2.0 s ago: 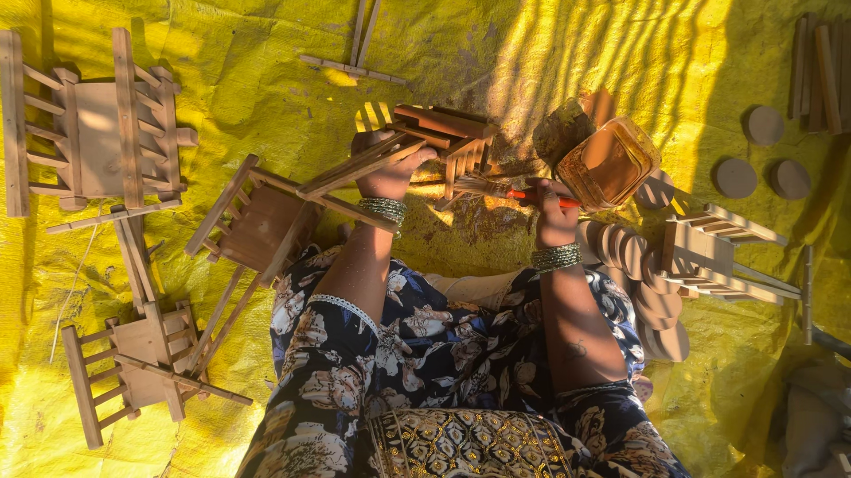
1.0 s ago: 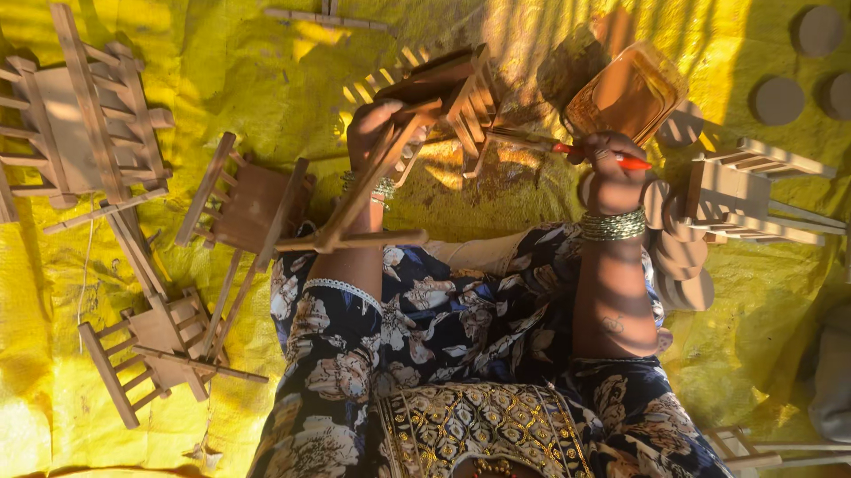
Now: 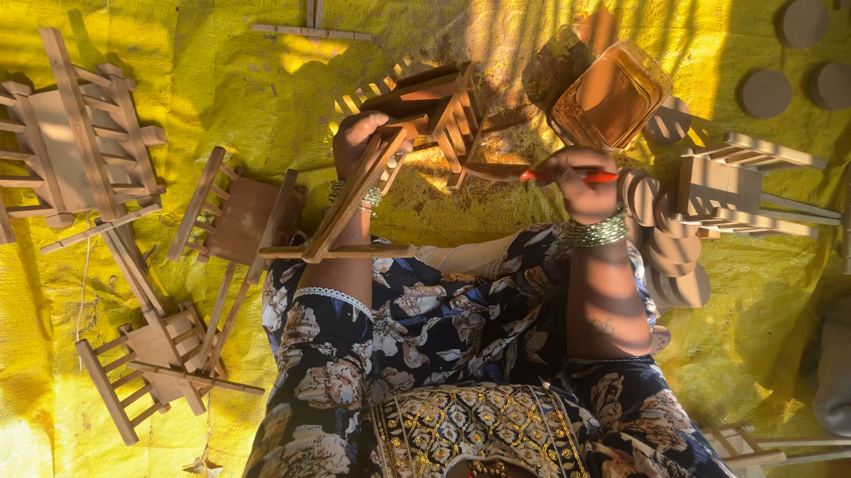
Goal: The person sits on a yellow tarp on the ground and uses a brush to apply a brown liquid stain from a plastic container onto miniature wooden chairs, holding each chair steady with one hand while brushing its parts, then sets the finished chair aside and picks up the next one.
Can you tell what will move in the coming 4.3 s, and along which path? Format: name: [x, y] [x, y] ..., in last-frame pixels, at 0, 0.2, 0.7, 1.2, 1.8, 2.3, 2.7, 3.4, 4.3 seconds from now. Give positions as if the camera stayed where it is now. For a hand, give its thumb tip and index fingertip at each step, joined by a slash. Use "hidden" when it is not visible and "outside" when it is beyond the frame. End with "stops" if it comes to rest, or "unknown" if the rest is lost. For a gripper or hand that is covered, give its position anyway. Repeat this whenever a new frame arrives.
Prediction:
miniature wooden cart-like chair with slatted sides and a long T-shaped pole: [415, 122] [425, 127] [426, 128] [427, 114] [416, 120] [413, 116] [428, 111] [439, 100] [416, 138]
paintbrush with a red-orange handle: [539, 174] [535, 179] [536, 184] [547, 176] [519, 169] [546, 155] [547, 142] [551, 120] hidden
left hand: [397, 139]/[390, 123] [406, 147]/[395, 130] [420, 157]/[403, 135] [430, 140]/[401, 123] [424, 134]/[406, 111] [426, 124]/[406, 101] [431, 137]/[425, 109] [425, 139]/[396, 91] [387, 109]/[366, 107]
right hand: [555, 165]/[548, 172] [554, 172]/[545, 180] [549, 172]/[545, 177] [551, 169]/[551, 174] [536, 159]/[532, 164] [561, 157]/[564, 155] [567, 148]/[568, 153] [554, 127]/[552, 133] [633, 122]/[636, 126]

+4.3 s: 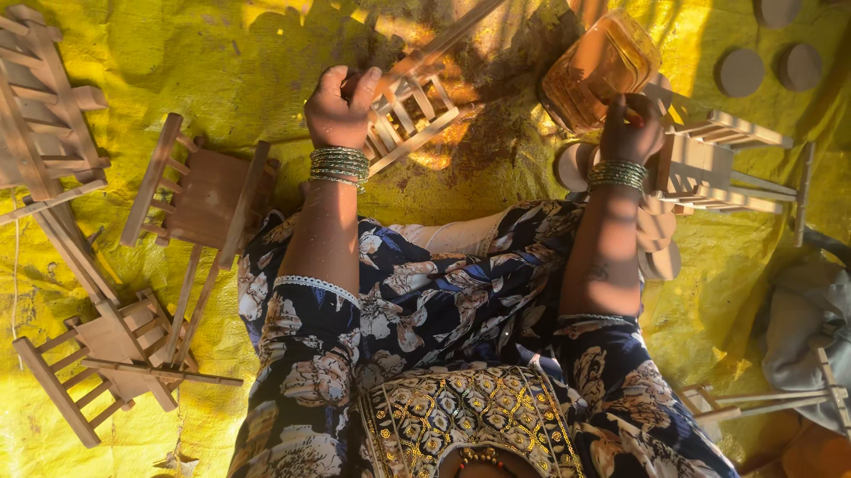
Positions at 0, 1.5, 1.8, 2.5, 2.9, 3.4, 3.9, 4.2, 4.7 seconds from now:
miniature wooden cart-like chair with slatted sides and a long T-shaped pole: [403, 106] [407, 74] [417, 79] [415, 86] [416, 80] stops
paintbrush with a red-orange handle: hidden [487, 124] [464, 129] [460, 130] [456, 114] [458, 115] [473, 110] [467, 107] [479, 101]
left hand: [372, 73]/[347, 70] [358, 60]/[345, 94] [372, 66]/[349, 87] [373, 73]/[359, 74] [375, 73]/[359, 76] [383, 70]/[360, 69] stops
right hand: [621, 96]/[623, 99] [500, 117]/[486, 115] [456, 125]/[455, 111] [457, 129]/[455, 121] [445, 106]/[447, 101] [451, 107]/[452, 106] [465, 106]/[471, 107] [455, 98]/[459, 92] [470, 92]/[472, 91]

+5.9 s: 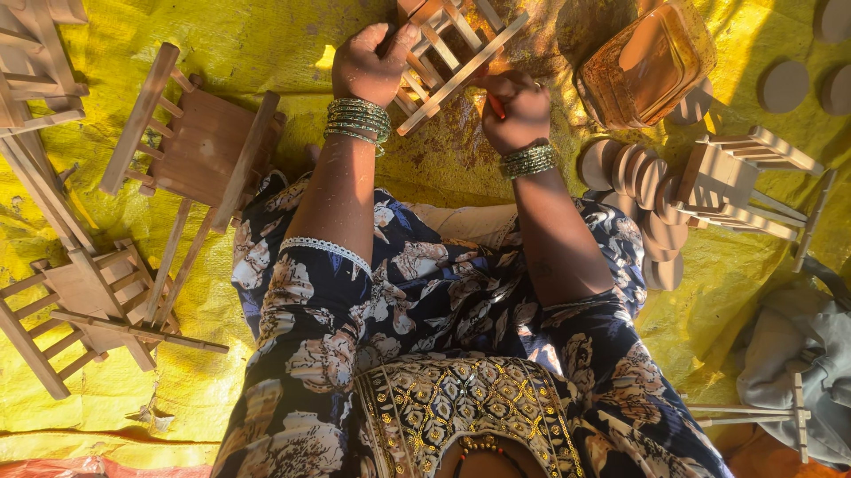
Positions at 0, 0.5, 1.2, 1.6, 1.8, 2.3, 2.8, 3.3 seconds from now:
paintbrush with a red-orange handle: [491, 97] [489, 92] [517, 82] [493, 111] [547, 79] [507, 105] [535, 89] [500, 106]
left hand: [413, 33]/[398, 36] [414, 31]/[397, 33] [411, 32]/[385, 28] [412, 32]/[386, 27] [414, 32]/[385, 26] [414, 33]/[394, 42] [417, 55]/[384, 36] [405, 48]/[388, 49]
right hand: [493, 96]/[480, 85] [491, 91]/[480, 78] [516, 84]/[504, 69] [489, 106]/[485, 106] [547, 76]/[543, 70] [506, 112]/[505, 105] [524, 83]/[521, 80] [506, 104]/[500, 102]

